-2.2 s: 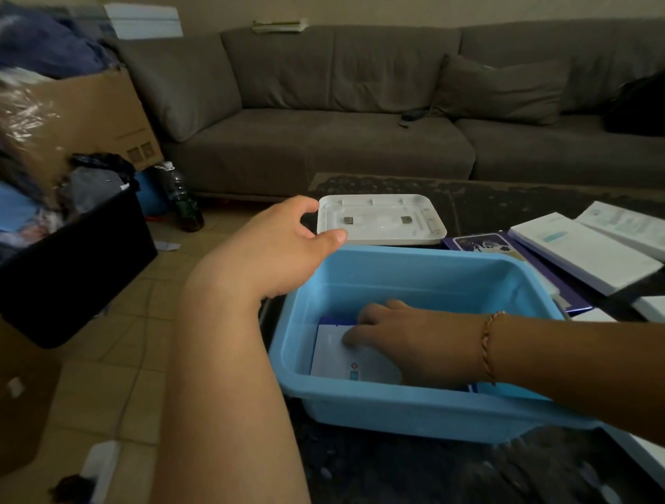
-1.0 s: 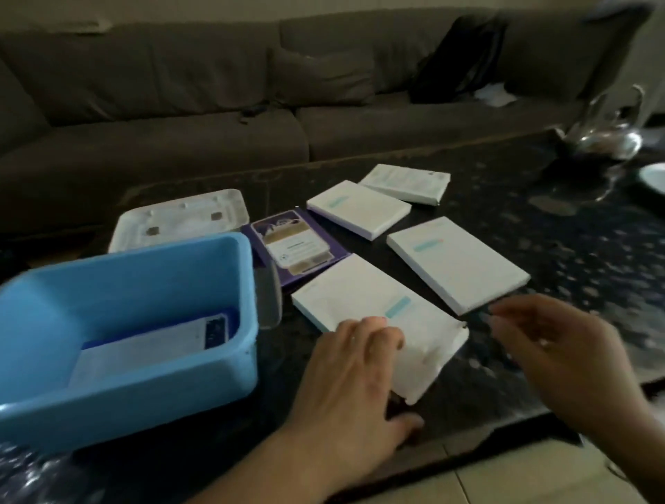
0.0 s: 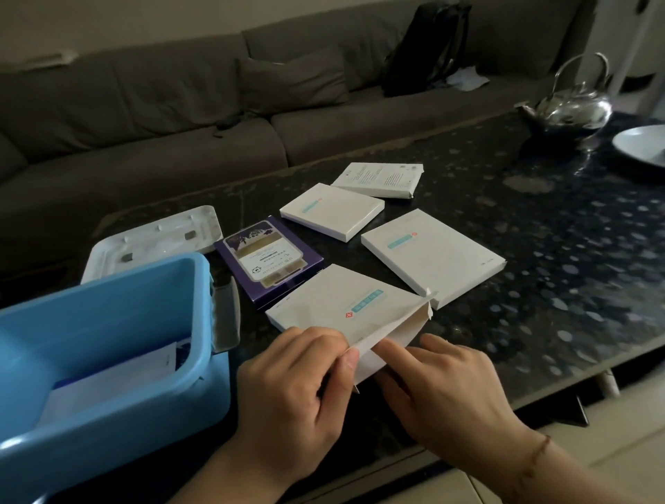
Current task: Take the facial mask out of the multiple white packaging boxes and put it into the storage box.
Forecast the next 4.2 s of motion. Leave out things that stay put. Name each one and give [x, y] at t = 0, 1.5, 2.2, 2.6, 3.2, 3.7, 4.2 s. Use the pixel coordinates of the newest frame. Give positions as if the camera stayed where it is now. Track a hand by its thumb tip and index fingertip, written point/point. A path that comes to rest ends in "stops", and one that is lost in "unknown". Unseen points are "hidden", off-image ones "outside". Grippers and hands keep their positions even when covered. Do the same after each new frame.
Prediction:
white cardboard mask box: [348, 310] [353, 316] [365, 345] stops
white facial mask sachet: hidden [439, 391] [520, 461] [365, 296] [148, 170] [2, 272] [50, 366]
left hand: [352, 341]/[344, 353] [360, 354]/[348, 369] [475, 457]/[486, 433] [384, 323]/[374, 296] [49, 189]/[92, 162] outside outside
right hand: [389, 379]/[371, 355] [441, 392]/[426, 375] [501, 367]/[477, 375] [417, 327]/[398, 329] [227, 155]/[222, 135] [42, 228]/[34, 219] [80, 328]/[74, 317]

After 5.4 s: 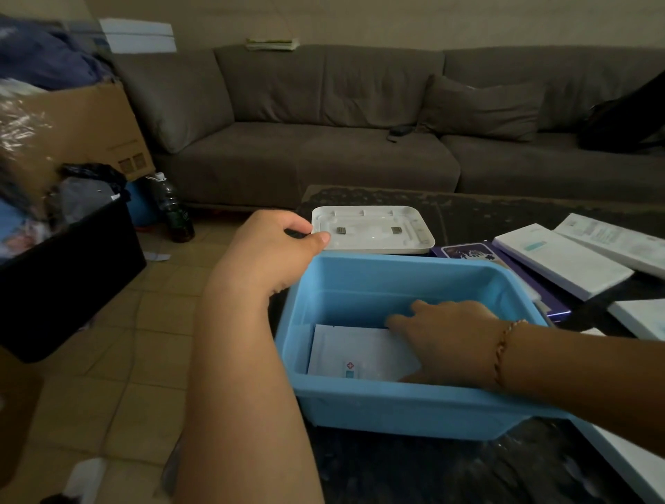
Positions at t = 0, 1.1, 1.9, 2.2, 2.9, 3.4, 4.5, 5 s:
white cardboard mask box: [631, 452] [631, 452] [645, 426] [646, 424] outside outside hidden [627, 433]
white facial mask sachet: [369, 355] [385, 354] stops
left hand: [330, 225]/[319, 223] [420, 173]/[401, 155] outside outside outside outside unknown
right hand: [387, 384]/[385, 324] [425, 348]/[389, 292] outside outside outside outside unknown

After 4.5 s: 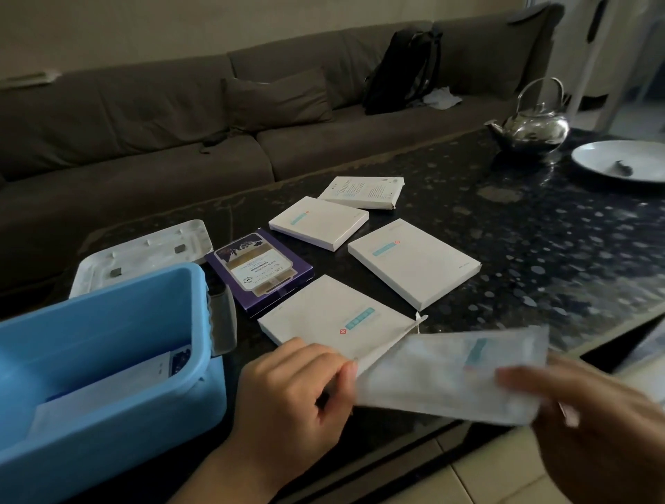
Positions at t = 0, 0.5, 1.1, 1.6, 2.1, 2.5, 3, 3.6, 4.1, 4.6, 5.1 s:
white cardboard mask box: hidden [385, 342] [385, 342] [385, 342] [385, 342] [385, 342] [385, 342] [385, 342] [385, 342] [385, 342] [351, 337]
white facial mask sachet: hidden hidden hidden [183, 187] [90, 351] [100, 392] [91, 401] [101, 404] [95, 400] stops

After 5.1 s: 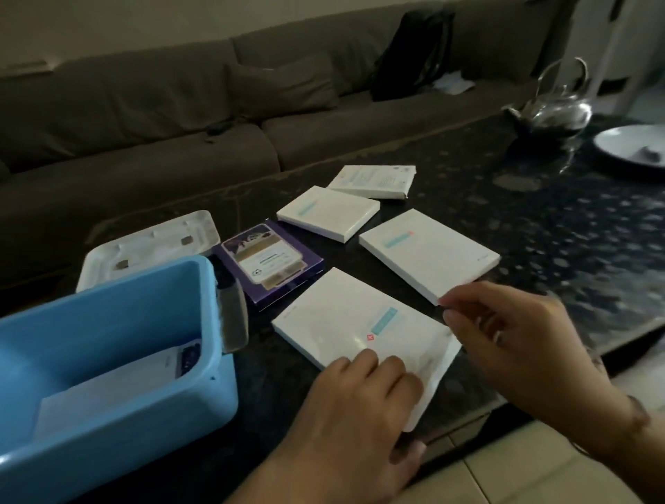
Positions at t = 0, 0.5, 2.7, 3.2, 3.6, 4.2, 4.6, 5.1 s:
white cardboard mask box: [364, 330] [347, 309] [341, 348] stops
white facial mask sachet: hidden hidden [448, 361] [455, 329] [434, 338] outside [72, 370] [99, 395]
left hand: [436, 465]/[420, 405] [350, 319]/[344, 341] [449, 375]/[461, 353] [380, 319]/[389, 313] [340, 284]/[347, 271] outside outside outside
right hand: [445, 317]/[432, 301] [424, 349]/[413, 345] [589, 244]/[467, 393] [546, 346]/[471, 307] [490, 395]/[438, 325] outside [69, 330]/[84, 336] [108, 385]/[130, 377]

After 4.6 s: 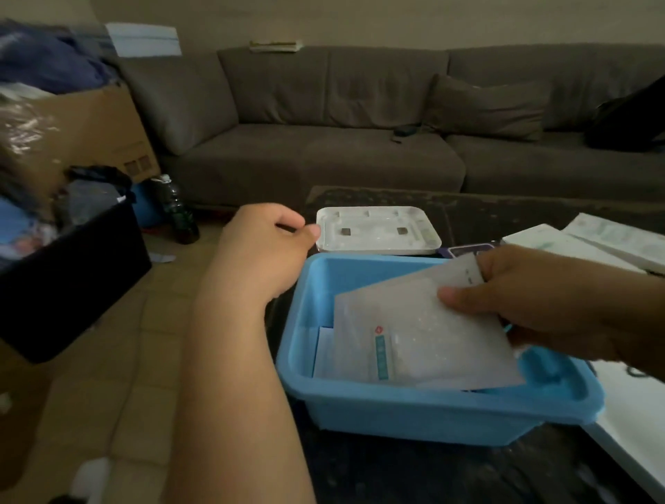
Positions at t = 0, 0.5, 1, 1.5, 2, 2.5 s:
white cardboard mask box: [634, 416] [634, 416] [634, 416] [634, 416] [634, 416] outside
white facial mask sachet: [421, 330] [385, 352] [381, 354] [377, 357] [386, 355] [386, 355]
left hand: [319, 220]/[313, 214] [325, 255]/[314, 235] [326, 251]/[314, 230] [327, 250]/[313, 230] [365, 199]/[345, 183] outside
right hand: [434, 295]/[429, 304] [404, 350]/[409, 349] [405, 373]/[403, 323] [417, 373]/[382, 321] [420, 357]/[395, 295] outside

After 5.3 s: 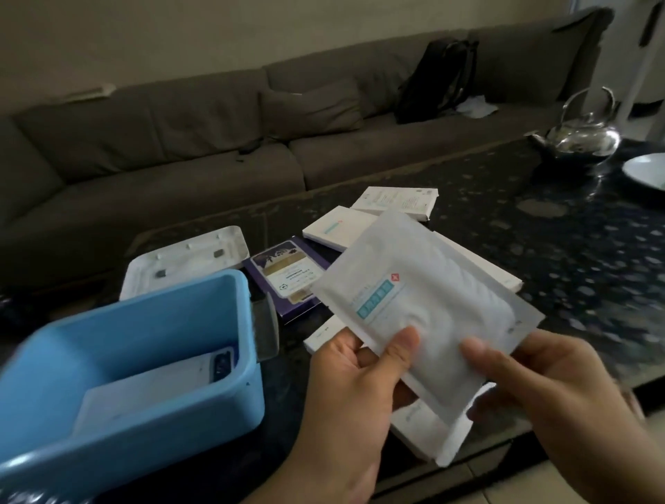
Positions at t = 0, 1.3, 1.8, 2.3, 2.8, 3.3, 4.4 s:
white cardboard mask box: [410, 416] [410, 416] [410, 416] [410, 416] [410, 416] [410, 416] [393, 354]
white facial mask sachet: [426, 310] [157, 333] [162, 384] [162, 388] [150, 399] [155, 397] [150, 392]
left hand: [425, 335]/[418, 306] outside outside outside outside outside/[11, 259] [463, 437]/[436, 428]
right hand: [467, 350]/[419, 316] [145, 308]/[135, 288] [158, 374]/[148, 358] [152, 418]/[151, 360] [154, 417]/[93, 400] [154, 418]/[89, 410] [508, 366]/[500, 356]

